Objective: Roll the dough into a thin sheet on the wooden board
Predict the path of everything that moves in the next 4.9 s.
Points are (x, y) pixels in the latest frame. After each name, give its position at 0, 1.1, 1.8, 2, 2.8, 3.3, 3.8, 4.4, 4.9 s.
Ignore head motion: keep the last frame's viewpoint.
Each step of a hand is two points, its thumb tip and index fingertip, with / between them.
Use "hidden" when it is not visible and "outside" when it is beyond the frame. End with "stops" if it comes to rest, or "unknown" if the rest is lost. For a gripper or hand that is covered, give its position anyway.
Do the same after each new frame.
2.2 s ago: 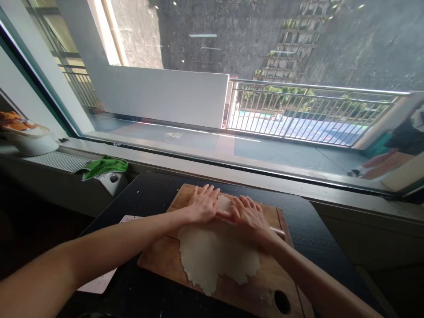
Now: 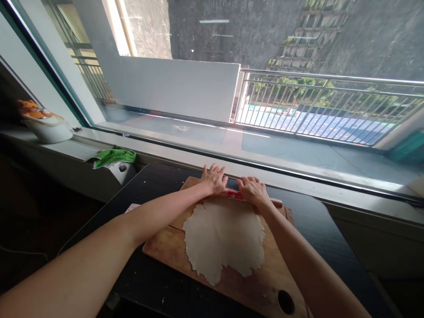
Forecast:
wooden rolling pin with red label: (236, 194) (237, 192) (237, 200) (236, 193) (237, 200) (236, 209) (235, 209) (235, 217) (235, 216)
left hand: (226, 177)/(227, 168) (226, 170)/(224, 164) (225, 178)/(223, 170) (224, 169)/(222, 162) (222, 179)/(221, 171) (219, 192)/(220, 182) (218, 194)/(219, 184) (214, 204)/(217, 191) (213, 202)/(219, 191)
right hand: (238, 180)/(239, 180) (240, 177)/(242, 176) (239, 184)/(240, 180) (241, 177)/(244, 173) (239, 187)/(240, 181) (236, 202)/(237, 194) (233, 202)/(237, 195) (229, 215)/(232, 200) (227, 213)/(229, 199)

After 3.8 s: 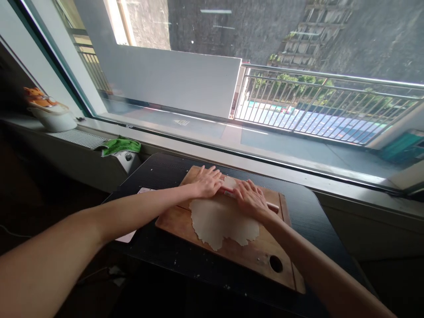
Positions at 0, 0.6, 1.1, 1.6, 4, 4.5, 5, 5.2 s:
wooden rolling pin with red label: (236, 194) (236, 201) (236, 200) (235, 199) (271, 198) (268, 196) (234, 205) (231, 205)
sheet of pale dough: (224, 216) (224, 216) (224, 216) (224, 216) (224, 215) (224, 218) (224, 224) (224, 224)
left hand: (221, 181)/(222, 173) (217, 190)/(220, 179) (216, 188)/(222, 179) (216, 187)/(220, 177) (205, 204)/(202, 203) (198, 204)/(200, 199) unknown
right hand: (235, 188)/(238, 183) (231, 198)/(234, 187) (229, 196)/(231, 186) (229, 194)/(231, 183) (277, 210)/(279, 205) (276, 212)/(276, 205) (243, 196)/(241, 198) (239, 196)/(239, 189)

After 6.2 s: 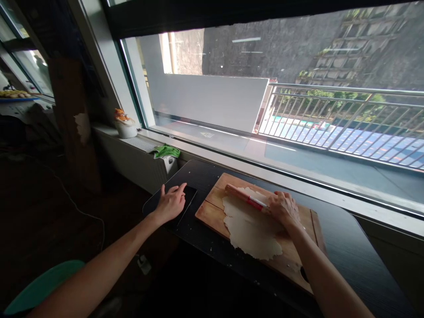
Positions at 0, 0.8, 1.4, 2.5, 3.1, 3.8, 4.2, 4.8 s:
left hand: (181, 192)/(187, 182) (255, 189)/(252, 186) (253, 188)/(250, 180) (252, 184)/(251, 178) (251, 179)/(249, 173) (250, 185)/(249, 178) (249, 179)/(249, 172) (249, 182)/(251, 175)
right hand: (273, 195)/(274, 193) (271, 201)/(272, 195) (266, 200)/(266, 194) (269, 194)/(269, 190) (271, 189)/(273, 184) (271, 194)/(270, 192) (274, 188)/(275, 184) (271, 192)/(271, 191)

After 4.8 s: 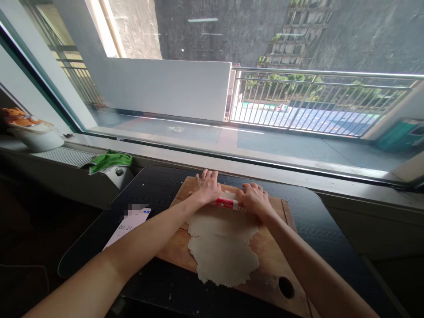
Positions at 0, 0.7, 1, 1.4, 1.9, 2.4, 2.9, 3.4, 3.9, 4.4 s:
wooden rolling pin with red label: (229, 204) (231, 200) (230, 194) (230, 198) (229, 193) (231, 192) (232, 193) (231, 202) (231, 194) (229, 214)
left hand: (217, 182)/(219, 172) (219, 179)/(222, 169) (217, 171)/(219, 164) (220, 181)/(224, 176) (219, 173)/(218, 167) (220, 171)/(220, 164) (220, 172)/(221, 166) (220, 182)/(219, 174) (220, 178)/(216, 170) (213, 209)/(213, 194)
right hand: (242, 188)/(242, 186) (243, 184)/(242, 179) (233, 183)/(233, 181) (235, 187)/(236, 184) (234, 177)/(236, 176) (234, 177)/(236, 175) (234, 179)/(236, 177) (233, 187)/(234, 186) (235, 181)/(239, 178) (235, 217)/(241, 204)

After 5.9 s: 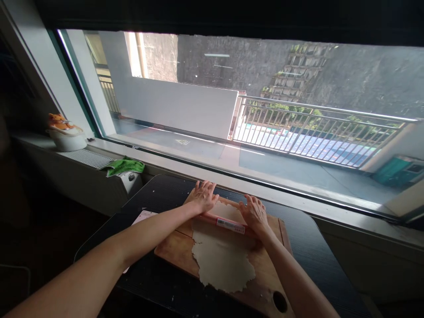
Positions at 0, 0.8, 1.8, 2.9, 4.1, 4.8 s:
wooden rolling pin with red label: (229, 224) (223, 243) (225, 236) (231, 223) (230, 221) (231, 240)
left hand: (217, 194)/(217, 184) (210, 227)/(209, 215) (215, 216)/(213, 201) (218, 193)/(216, 187) (218, 192)/(216, 188) (216, 226)/(211, 211)
right hand: (242, 201)/(244, 195) (243, 238)/(246, 230) (240, 226)/(246, 216) (238, 201)/(245, 195) (239, 199)/(244, 196) (236, 234)/(241, 223)

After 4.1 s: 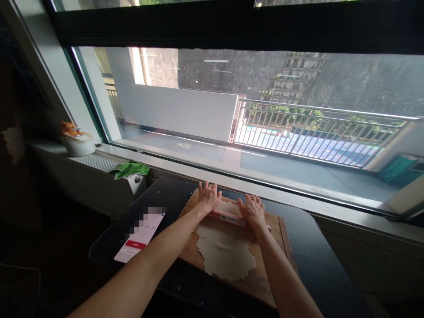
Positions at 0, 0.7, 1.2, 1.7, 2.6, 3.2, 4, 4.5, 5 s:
wooden rolling pin with red label: (231, 219) (232, 236) (232, 217) (235, 223) (232, 213) (229, 231) (232, 210) (231, 220) (228, 229)
left hand: (220, 191)/(217, 188) (218, 223)/(213, 209) (222, 189)/(217, 184) (221, 198)/(216, 193) (226, 192)/(221, 188) (220, 223)/(220, 211) (225, 186)/(222, 185) (222, 206)/(218, 200) (219, 221)/(217, 205)
right hand: (240, 198)/(244, 195) (237, 231)/(241, 220) (236, 196)/(241, 192) (237, 205)/(241, 200) (236, 191)/(240, 191) (236, 224)/(237, 217) (240, 190)/(242, 192) (238, 209)/(240, 209) (234, 224)/(236, 216)

